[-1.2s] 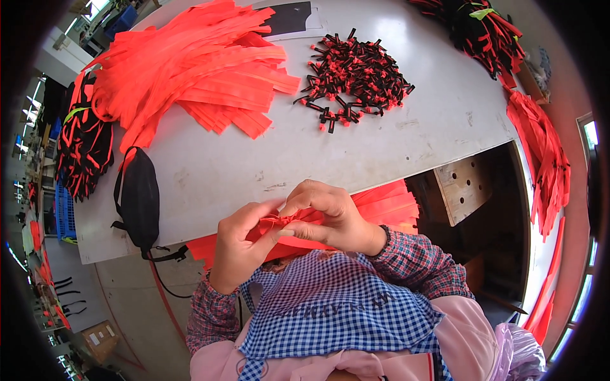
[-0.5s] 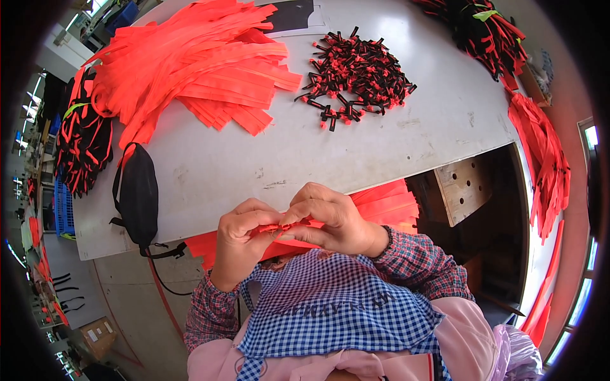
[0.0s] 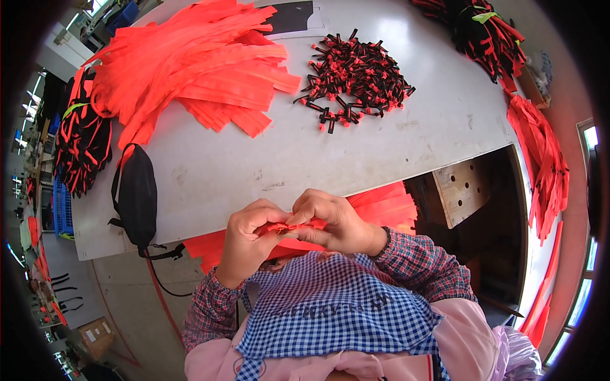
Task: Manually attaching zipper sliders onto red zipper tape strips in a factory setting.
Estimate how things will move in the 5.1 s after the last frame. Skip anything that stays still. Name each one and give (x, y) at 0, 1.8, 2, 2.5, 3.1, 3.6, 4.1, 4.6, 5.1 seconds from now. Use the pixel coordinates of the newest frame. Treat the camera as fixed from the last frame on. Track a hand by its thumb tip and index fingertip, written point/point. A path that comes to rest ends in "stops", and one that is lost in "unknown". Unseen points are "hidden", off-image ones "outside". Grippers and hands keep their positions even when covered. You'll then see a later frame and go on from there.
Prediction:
red zipper tape strip: (286, 240) (312, 205) (295, 226) stops
red zipper slider with black pull: (283, 230) (287, 242) (299, 238) (298, 226) stops
left hand: (286, 228)/(289, 220) (267, 243)/(254, 229) (285, 248)/(277, 237) (244, 338)/(245, 338) (220, 261)/(222, 262) (216, 253)/(219, 253) (213, 261)/(219, 261) (208, 69)/(200, 60) (206, 78)/(203, 76)
right hand: (294, 236)/(294, 225) (469, 128)/(468, 127) (429, 187)/(434, 185) (329, 146)/(329, 134) (361, 146)/(363, 143) (407, 144)/(408, 142) (412, 146)/(412, 145) (323, 164)/(323, 160) (296, 156)/(296, 148)

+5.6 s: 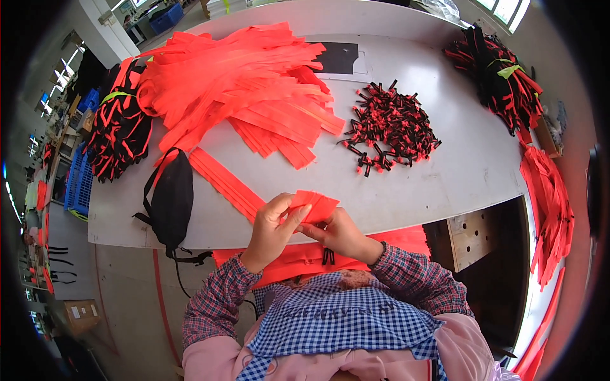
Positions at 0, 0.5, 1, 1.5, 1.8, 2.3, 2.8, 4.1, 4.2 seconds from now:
red zipper tape strip: (257, 208) (274, 226) (281, 228) (279, 220) (274, 218) (286, 221) (282, 214) (292, 214) (293, 214)
red zipper slider with black pull: (367, 169) (367, 169) (367, 169) (366, 170) (373, 186) (360, 222) (334, 228) (342, 222) (342, 225)
left hand: (307, 209)/(308, 203) (327, 227)/(329, 215) (327, 234)/(334, 228) (320, 224)/(319, 216) (319, 219)/(318, 210) (333, 223)/(336, 214) (326, 226)/(329, 212) (326, 234)/(331, 210) (326, 234)/(331, 211)
right hand: (302, 225)/(299, 216) (334, 230)/(330, 224) (336, 214)/(329, 223) (367, 158)/(372, 158) (374, 167)/(373, 170) (348, 226)/(348, 212) (346, 224)/(341, 212) (342, 227)/(347, 231) (342, 228)/(347, 232)

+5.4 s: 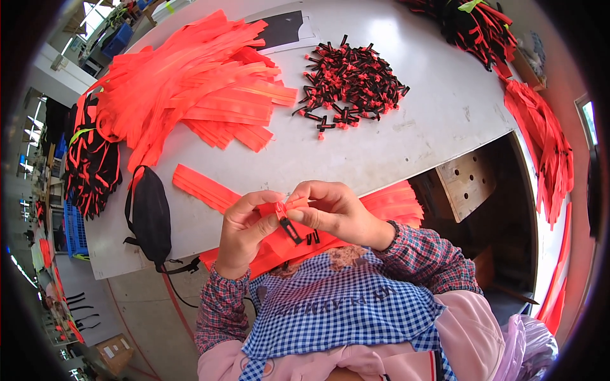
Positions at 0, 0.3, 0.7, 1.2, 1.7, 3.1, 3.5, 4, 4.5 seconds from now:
red zipper tape strip: (234, 202) (235, 204) (229, 203) (232, 216) (234, 213) (219, 221) (217, 226) (221, 237) (219, 218)
red zipper slider with black pull: (289, 227) (284, 241) (292, 224) (289, 231) (289, 233) hidden (297, 215) (292, 241) (289, 215)
left hand: (277, 218)/(279, 194) (278, 226)/(285, 205) (284, 221)/(284, 193) (284, 231)/(285, 216) (287, 234)/(288, 223) (295, 228)/(289, 218) (296, 218)/(285, 207) (299, 222)/(300, 212) (286, 204)/(284, 198)
right hand: (295, 213)/(293, 214) (292, 222)/(291, 227) (292, 218)/(287, 211) (294, 236)/(289, 220) (296, 244)/(291, 227) (295, 221)/(296, 219) (324, 154)/(326, 158) (326, 154)/(330, 160) (291, 194)/(284, 177)

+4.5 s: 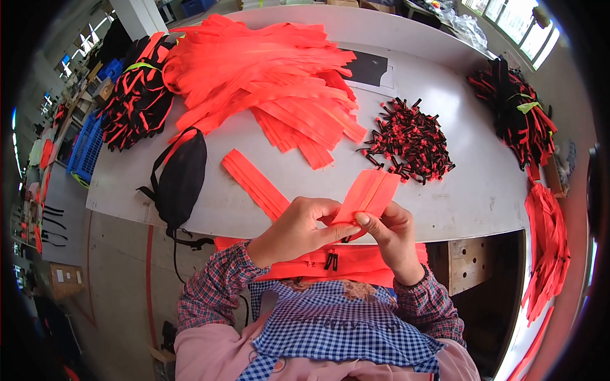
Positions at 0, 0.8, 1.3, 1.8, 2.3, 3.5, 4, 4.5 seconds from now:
red zipper tape strip: (284, 213) (281, 224) (278, 232) (336, 247) (302, 246) (329, 265) (335, 263) (334, 264)
red zipper slider with black pull: (351, 235) (355, 240) (356, 250) (401, 229) (361, 271) (341, 276) stops
red zipper slider with black pull: (381, 173) (381, 173) (381, 173) (381, 173) (381, 173) (381, 173) (380, 172) (365, 231)
left hand: (354, 225)/(350, 220) (344, 235)/(342, 230) (355, 228)/(348, 232) (327, 264)/(329, 244) (193, 177)/(195, 171) (330, 234)/(340, 226) (316, 215)/(319, 205) (337, 223)/(340, 212)
right hand: (360, 218)/(357, 203) (362, 223)/(358, 209) (363, 227)/(357, 216) (496, 177)/(493, 164) (405, 251)/(408, 260) (343, 218)/(336, 229) (371, 179)/(377, 179) (372, 223)/(365, 216)

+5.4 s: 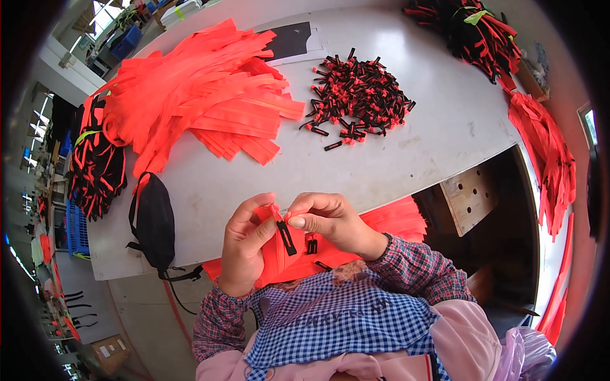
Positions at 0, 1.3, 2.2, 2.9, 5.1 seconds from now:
red zipper tape strip: (291, 268) (287, 269) (281, 270) (281, 270) (280, 227)
red zipper slider with black pull: (323, 266) (323, 266) hidden hidden (264, 274)
red zipper slider with black pull: (285, 235) (288, 249) (285, 250) (292, 257) (249, 284)
left hand: (275, 220)/(274, 196) (282, 235)/(287, 215) (279, 248)/(283, 238) (281, 248)/(283, 239) (259, 277)/(261, 253)
right hand: (296, 222)/(287, 221) (294, 229)/(295, 233) (291, 259)/(288, 242) (293, 258)/(293, 245) (436, 95)/(441, 92)

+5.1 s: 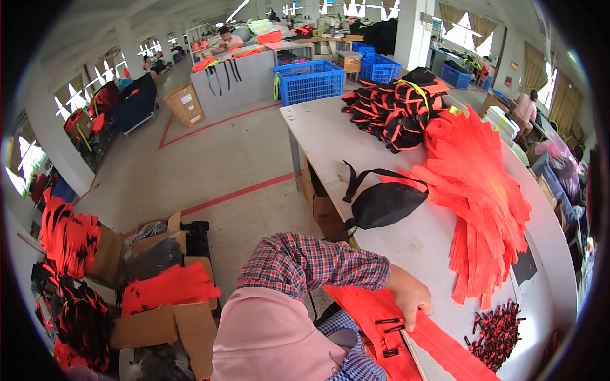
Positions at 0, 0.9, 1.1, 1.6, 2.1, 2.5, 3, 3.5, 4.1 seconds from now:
red zipper tape strip: (412, 324) (355, 342) stops
red zipper tape strip: hidden hidden (481, 231) (457, 261) (470, 251) (450, 262) (446, 289) (442, 293) (449, 293)
red zipper slider with black pull: (394, 329) (368, 340) stops
red zipper slider with black pull: (388, 321) (366, 334) stops
red zipper slider with black pull: (469, 340) (469, 340) (469, 340) (469, 340) (469, 340) (469, 340) (469, 340) (467, 339) (478, 349)
left hand: (408, 333)/(416, 325) (478, 237)/(483, 225) (482, 238)/(482, 234) (454, 277)/(461, 270) (477, 270)/(479, 263) (466, 321)/(475, 312) (439, 348)/(454, 350) (436, 340)/(443, 338) (443, 340)/(450, 336)
right hand: outside outside (448, 377)/(450, 377) (482, 298)/(478, 294) (511, 274)/(506, 283) (467, 326)/(463, 326) (449, 347)/(440, 353) (466, 345)/(470, 344) (471, 357)/(470, 350)

